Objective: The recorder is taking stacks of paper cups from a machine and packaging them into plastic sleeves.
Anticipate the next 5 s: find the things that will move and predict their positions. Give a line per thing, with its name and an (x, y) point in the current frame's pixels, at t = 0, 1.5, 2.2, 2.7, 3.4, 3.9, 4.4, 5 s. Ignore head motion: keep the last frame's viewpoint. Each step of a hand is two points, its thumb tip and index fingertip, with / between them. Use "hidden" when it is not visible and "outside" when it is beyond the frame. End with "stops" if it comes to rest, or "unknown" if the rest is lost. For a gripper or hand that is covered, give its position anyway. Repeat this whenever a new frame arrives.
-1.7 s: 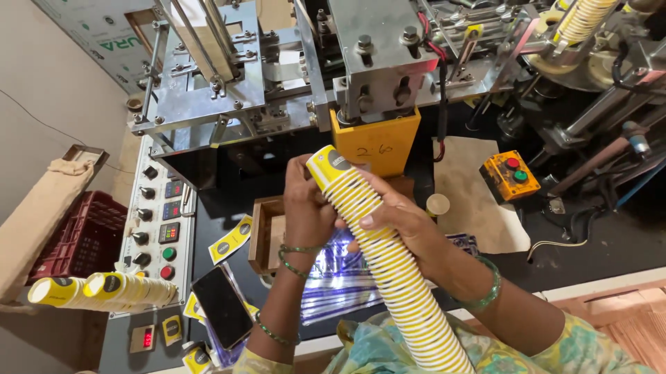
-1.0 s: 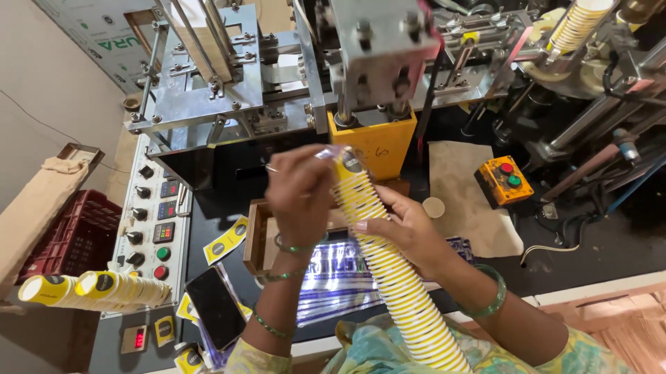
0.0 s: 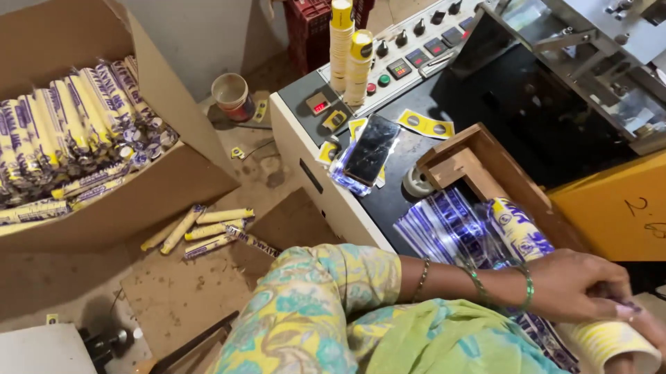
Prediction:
long stack of yellow paper cups: hidden outside (521, 301) (529, 330) (539, 322) (405, 279) (266, 241) (224, 259)
clear plastic sleeve with purple print: (526, 241) outside (527, 295) (530, 325) (548, 322) (405, 279) (266, 241) (224, 259)
single yellow paper cup: (620, 340) (620, 340) (620, 340) (620, 340) (620, 340) (620, 340) (620, 340) (602, 323)
left hand: (629, 314)/(619, 307) (604, 279)/(620, 282) (659, 335)/(660, 320) (656, 307)/(659, 290) outside (483, 326)/(510, 293) (325, 262)/(332, 236) (324, 272)/(319, 276)

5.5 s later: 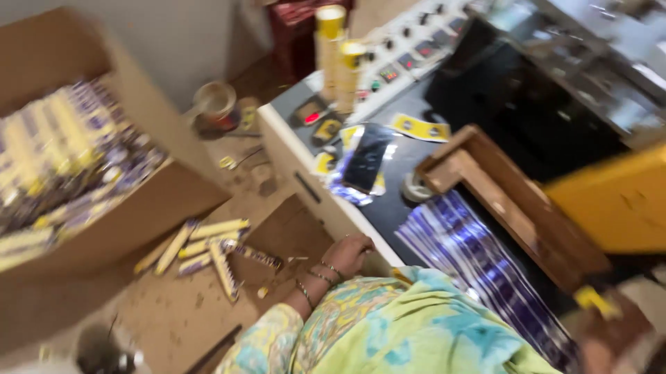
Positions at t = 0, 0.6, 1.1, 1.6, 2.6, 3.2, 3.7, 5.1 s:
single yellow paper cup: (594, 301) (487, 163) stops
clear plastic sleeve with purple print: hidden hidden (517, 285) (526, 300) (612, 264) (608, 288) (650, 307) outside
left hand: (365, 253)/(372, 249) (462, 250)/(479, 242) (476, 260)/(479, 258) (507, 264)/(500, 253) (557, 190)/(556, 190) outside (553, 199)/(545, 204) (600, 317)/(587, 304)
right hand: (593, 301)/(604, 289) (524, 272)/(528, 264) (521, 326)/(541, 310) (581, 341)/(587, 329) (602, 364)/(609, 351) (567, 311)/(601, 277) outside (622, 327)/(631, 326)

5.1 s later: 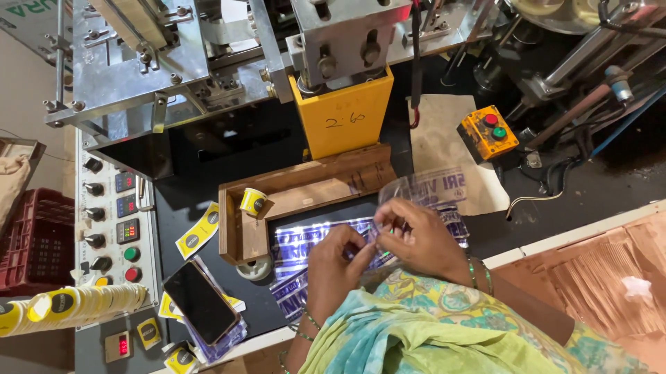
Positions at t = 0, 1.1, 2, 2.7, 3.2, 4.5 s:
single yellow paper cup: (253, 202) (253, 202) (253, 202) (253, 202) (253, 202) (234, 199)
clear plastic sleeve with purple print: (411, 197) (370, 243) (358, 229) (367, 224) (367, 239) (312, 234)
left hand: (371, 243)/(358, 248) (365, 224)/(361, 229) (371, 235)/(359, 208) (351, 235)/(352, 197) (364, 227)/(363, 221) (266, 214)/(260, 214)
right hand: (381, 234)/(383, 225) (380, 237)/(382, 243) (367, 239)/(364, 199) (380, 225)/(381, 202) (377, 239)/(388, 237) (362, 247)/(363, 246)

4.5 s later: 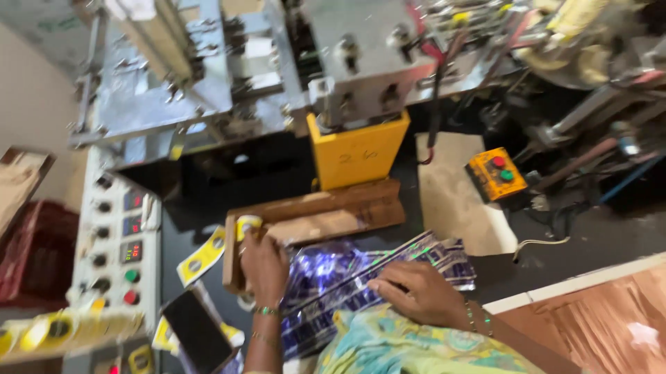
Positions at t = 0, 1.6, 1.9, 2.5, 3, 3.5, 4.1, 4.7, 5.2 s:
single yellow paper cup: (249, 226) (265, 225) (259, 221) (258, 226) (244, 230) stops
clear plastic sleeve with purple print: (323, 266) (330, 247) (310, 265) (303, 270) (321, 274) (321, 286) (326, 295) (336, 297) (335, 276)
short stack of yellow paper cups: hidden hidden (500, 137) (289, 223) stops
pile of flat purple-printed plastic sleeves: (369, 286) (369, 286) (369, 286) (369, 286) (369, 286) (360, 293) (369, 294) (391, 291) (387, 276)
left hand: (279, 243)/(272, 243) (278, 239)/(272, 232) (265, 235)/(267, 232) (255, 247)/(253, 245) (289, 265)/(287, 263) (288, 308)/(285, 307) (297, 325)/(292, 327) (304, 304)/(299, 301) (299, 302)/(293, 303)
right hand: (378, 287)/(378, 286) outside (471, 173)/(494, 128) (357, 240)/(350, 237) (362, 258)/(355, 249) (397, 291)/(390, 258) (425, 274)/(431, 240) (482, 274)/(486, 259) (466, 269)/(474, 244)

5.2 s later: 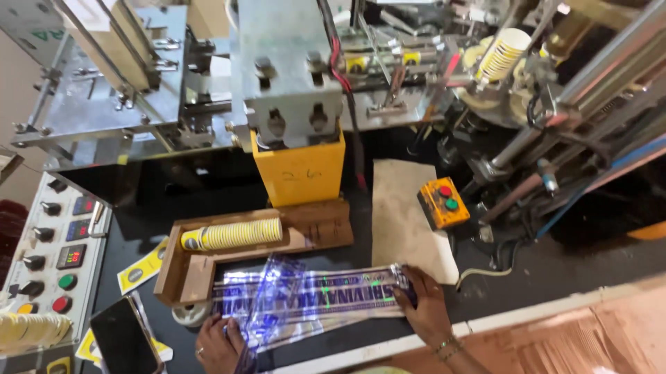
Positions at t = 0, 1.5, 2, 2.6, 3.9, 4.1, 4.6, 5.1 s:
clear plastic sleeve with purple print: (273, 296) (254, 315) (264, 315) (264, 297) (269, 282) (293, 287) (286, 293) (295, 302)
pile of flat purple-printed plastic sleeves: (317, 297) (288, 304) stops
left hand: (232, 320)/(226, 321) (244, 337)/(241, 331) (263, 293)/(265, 284) (253, 284)/(253, 271) (275, 298)/(280, 286) (258, 286)/(263, 279) (286, 311)/(291, 294) (276, 307)/(274, 301)
right hand: (397, 294)/(405, 270) (340, 313)/(351, 284) (331, 302)/(335, 286) (266, 329)/(275, 308) (319, 293)/(322, 288) (342, 282)/(344, 278) (289, 327)/(303, 280) (308, 320)/(314, 305)

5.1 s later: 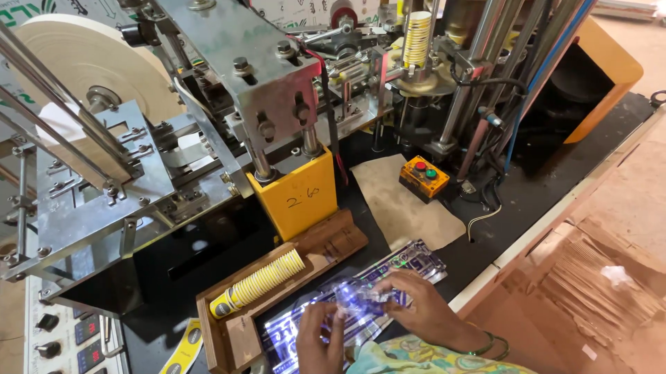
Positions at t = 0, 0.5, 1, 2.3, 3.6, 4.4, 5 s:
clear plastic sleeve with purple print: (359, 298) (353, 307) (355, 305) (342, 300) (352, 308) (361, 297) (343, 301)
left hand: (344, 312)/(338, 308) (347, 315)/(347, 297) (359, 324)/(341, 284) (335, 309)/(325, 295) (354, 317)/(344, 289) (343, 329)/(347, 310) (337, 324)/(325, 307)
right hand: (380, 305)/(378, 291) (369, 314)/(373, 305) (373, 304)/(373, 300) (378, 295)/(372, 285) (364, 313)/(364, 303) (392, 272)/(390, 270) (381, 283)/(380, 280)

